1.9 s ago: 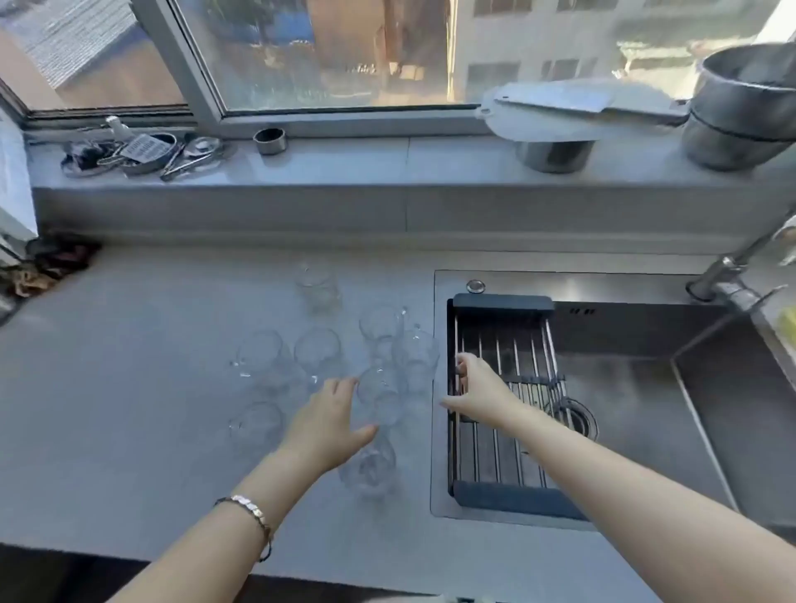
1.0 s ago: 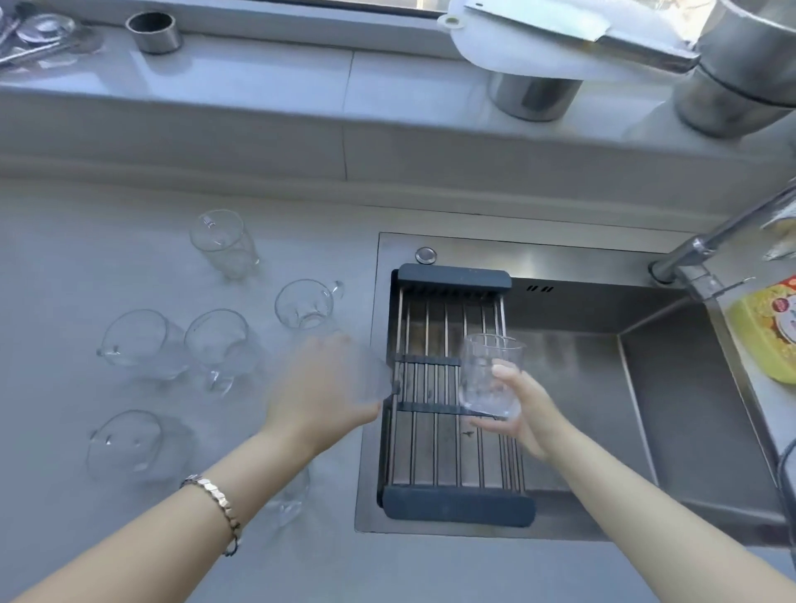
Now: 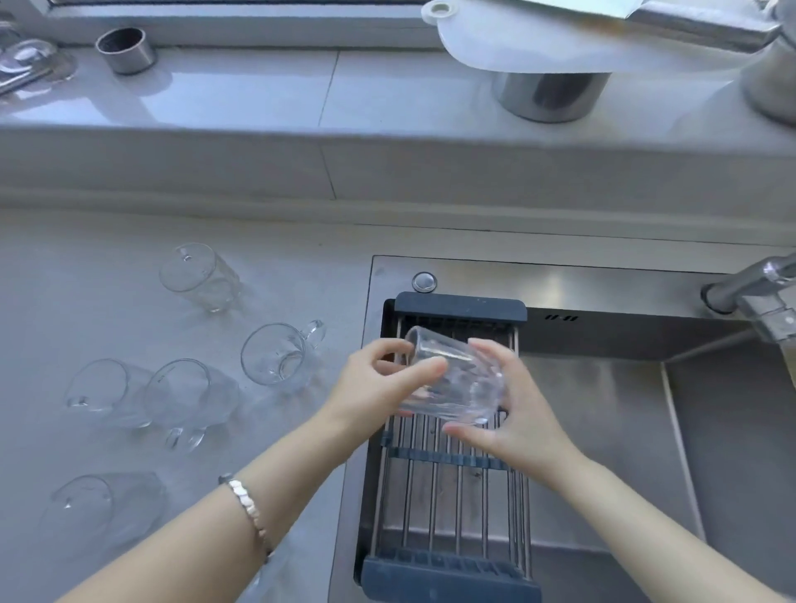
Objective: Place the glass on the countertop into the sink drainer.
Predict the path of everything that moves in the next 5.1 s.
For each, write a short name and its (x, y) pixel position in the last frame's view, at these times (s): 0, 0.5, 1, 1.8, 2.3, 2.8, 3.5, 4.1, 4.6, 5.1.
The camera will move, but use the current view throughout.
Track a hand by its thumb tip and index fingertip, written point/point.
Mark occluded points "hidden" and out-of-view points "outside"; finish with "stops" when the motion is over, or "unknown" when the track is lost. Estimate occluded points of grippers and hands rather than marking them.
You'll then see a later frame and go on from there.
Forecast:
small clear glass mug: (453, 377) (439, 328) (423, 344) (414, 344) (421, 345) stops
small clear glass mug: (276, 357) (276, 357) (276, 357) (276, 357) (291, 367) (494, 472) (481, 444) (466, 415) (488, 407) (488, 407)
frosted-base glass mug: (190, 398) (190, 398) (190, 398) (190, 398) (200, 387) (358, 425) (367, 431) (354, 433) (388, 424) (432, 415)
left hand: (452, 367)/(419, 344) (399, 415)/(403, 392) (380, 449)/(384, 420) (333, 382)/(352, 368) (209, 414)/(213, 353) (359, 449)/(367, 381) (367, 455)/(376, 383) (352, 457)/(363, 387) (399, 430)/(371, 372) (353, 403)/(359, 395)
right hand: (440, 435)/(460, 346) (430, 351)/(432, 295) (409, 363)/(438, 310) (389, 367)/(389, 313) (278, 401)/(312, 341) (515, 496)/(505, 429) (468, 436)/(473, 427) (457, 433)/(455, 390) (407, 497)/(417, 394) (437, 432)/(418, 380)

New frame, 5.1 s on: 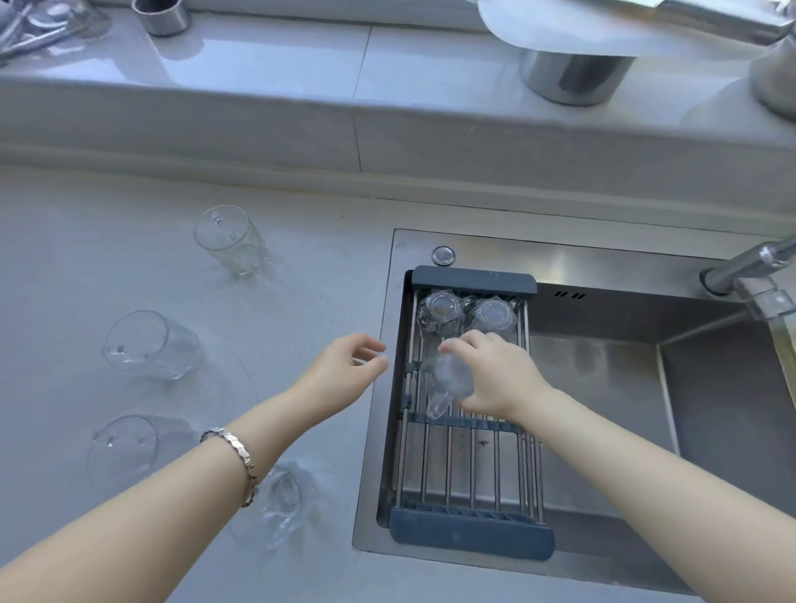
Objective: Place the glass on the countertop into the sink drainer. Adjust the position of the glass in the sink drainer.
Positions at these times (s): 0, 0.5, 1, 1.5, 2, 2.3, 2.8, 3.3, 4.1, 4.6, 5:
frosted-base glass mug: (450, 377) (436, 365) stops
rounded clear glass mug: (272, 505) (272, 505) (276, 495) (460, 477) (508, 442) (448, 424) hidden hidden (434, 412) stops
frosted-base glass mug: (137, 453) (137, 453) (133, 445) (284, 442) (399, 429) (372, 419) (419, 432) (513, 455) (490, 426) hidden hidden
frosted-base glass mug: (152, 344) (152, 344) (152, 344) (152, 344) (152, 344) (152, 344) (152, 344) (152, 344) (152, 344) (155, 339) (180, 341)
left hand: (385, 357)/(389, 351) (318, 377)/(324, 370) (158, 475)/(162, 413) (294, 475)/(307, 400) (395, 452)/(407, 384) (369, 443)/(379, 376) (428, 456)/(411, 378) (479, 416)/(454, 390) (352, 443)/(353, 435) (153, 358)/(117, 299) (164, 362)/(154, 305)
right hand: (458, 390)/(440, 343) (431, 379)/(426, 332) (253, 557)/(256, 453) (444, 472)/(460, 430) (509, 483)/(528, 424) (457, 453)/(446, 410) (440, 495)/(453, 403) (505, 486)/(516, 413) (453, 431)/(463, 401) (241, 329)/(266, 296) (215, 266)/(266, 223)

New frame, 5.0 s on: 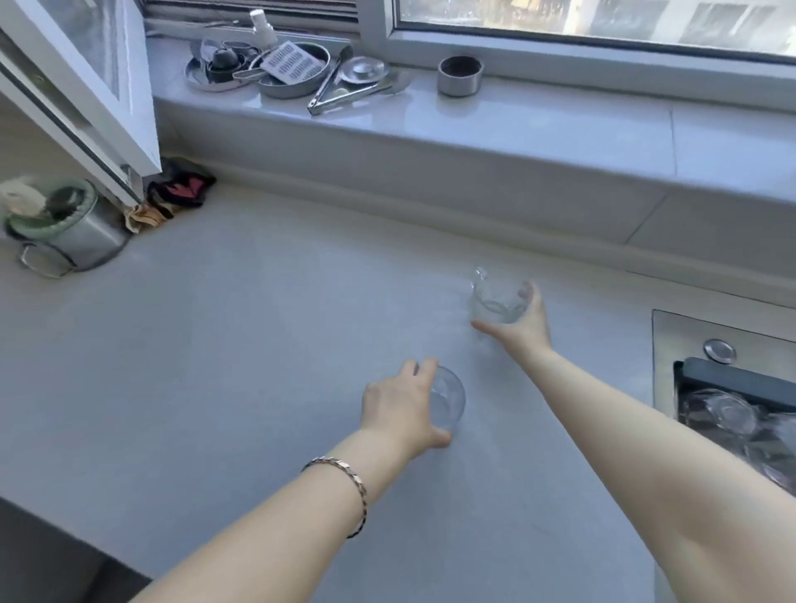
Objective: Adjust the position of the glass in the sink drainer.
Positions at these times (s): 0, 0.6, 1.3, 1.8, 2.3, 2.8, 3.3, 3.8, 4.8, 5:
tall clear glass mug: (500, 298) outside outside outside outside stops
frosted-base glass mug: (438, 398) (543, 447) outside outside outside outside outside outside outside outside
left hand: (448, 426)/(432, 360) (587, 482)/(551, 389) outside outside outside outside outside outside/(690, 588) outside/(678, 576) outside/(687, 583)
right hand: (473, 323)/(521, 285) (782, 589)/outside outside outside outside outside outside outside/(772, 597) outside/(757, 595) outside

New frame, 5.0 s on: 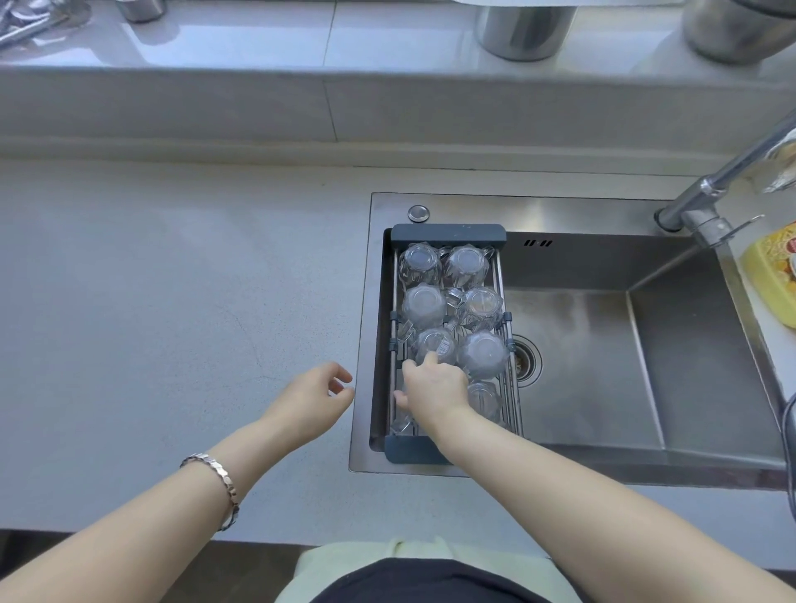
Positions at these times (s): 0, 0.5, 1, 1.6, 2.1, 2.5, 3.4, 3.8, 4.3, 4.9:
small clear glass mug: (480, 310) (480, 310) (480, 310) (480, 310) (474, 298) (476, 298) (496, 292) (479, 298) (470, 298) (478, 299)
left hand: (352, 381)/(351, 373) (367, 393)/(367, 386) (388, 335)/(386, 325) (429, 271)/(426, 236) (429, 273)/(434, 255) (411, 306)/(453, 292) (448, 283)/(404, 274) (444, 306)/(412, 283) (423, 309)/(415, 280) (456, 360)/(425, 331)
right hand: (386, 411)/(416, 390) (397, 422)/(417, 368) (452, 323)/(452, 303) (456, 276)/(476, 245) (462, 312)/(479, 275) (471, 314)/(478, 272) (478, 293)/(520, 294) (458, 288)/(496, 296) (456, 311)/(491, 292) (467, 361)/(483, 322)

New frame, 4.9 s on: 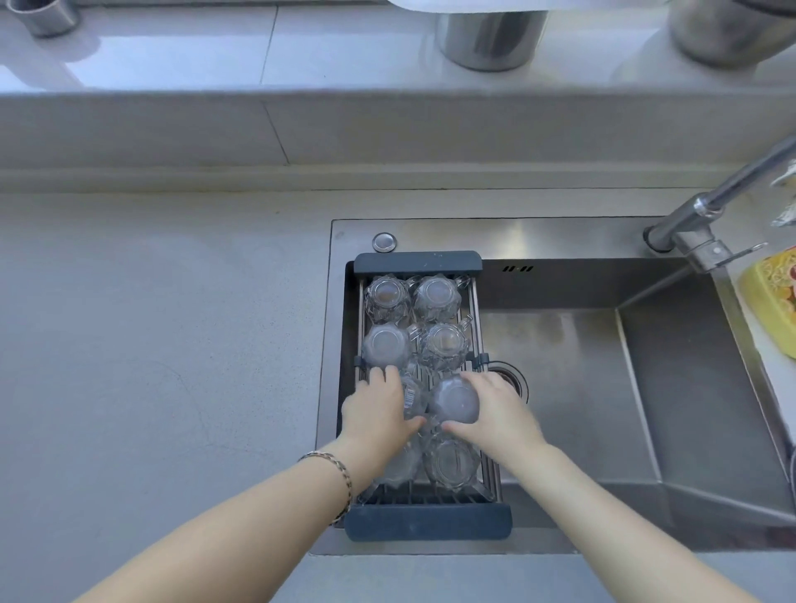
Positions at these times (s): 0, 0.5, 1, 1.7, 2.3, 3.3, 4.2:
left hand: (427, 416)/(393, 381) (387, 451)/(403, 393) (391, 406)/(410, 369) (386, 421)/(403, 372) (452, 453)/(448, 338) (390, 418)/(396, 368) (393, 418)/(388, 376)
right hand: (439, 419)/(458, 368) (442, 415)/(460, 370) (443, 416)/(459, 371) (441, 418)/(456, 367) (483, 440)/(435, 375) (447, 438)/(430, 370) (439, 362)/(449, 304)

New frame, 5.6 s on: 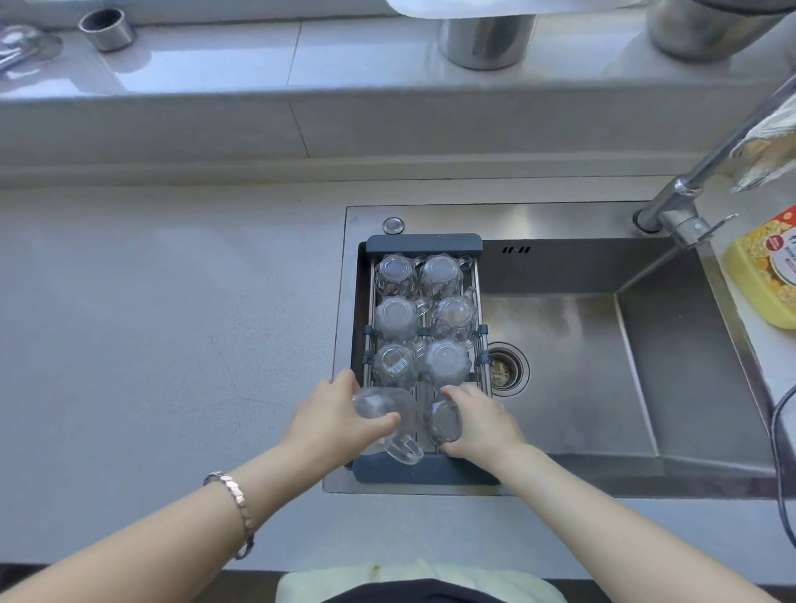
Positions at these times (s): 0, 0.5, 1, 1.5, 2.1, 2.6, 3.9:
tall clear glass mug: (445, 418) (479, 411) (472, 419) (448, 427) stops
frosted-base glass mug: (386, 419) (394, 425) (405, 421) (398, 419) (395, 421) stops
left hand: (398, 414)/(360, 397) (391, 392)/(377, 393) (426, 442)/(399, 402) (395, 434)/(397, 392) (402, 433)/(404, 394) (409, 329)/(412, 294) (397, 376)/(407, 341)
right hand: (440, 444)/(440, 386) (489, 432)/(466, 370) (492, 435)/(459, 381) (473, 422)/(422, 408) (437, 450)/(444, 393) (436, 327)/(458, 291) (436, 396)/(458, 369)

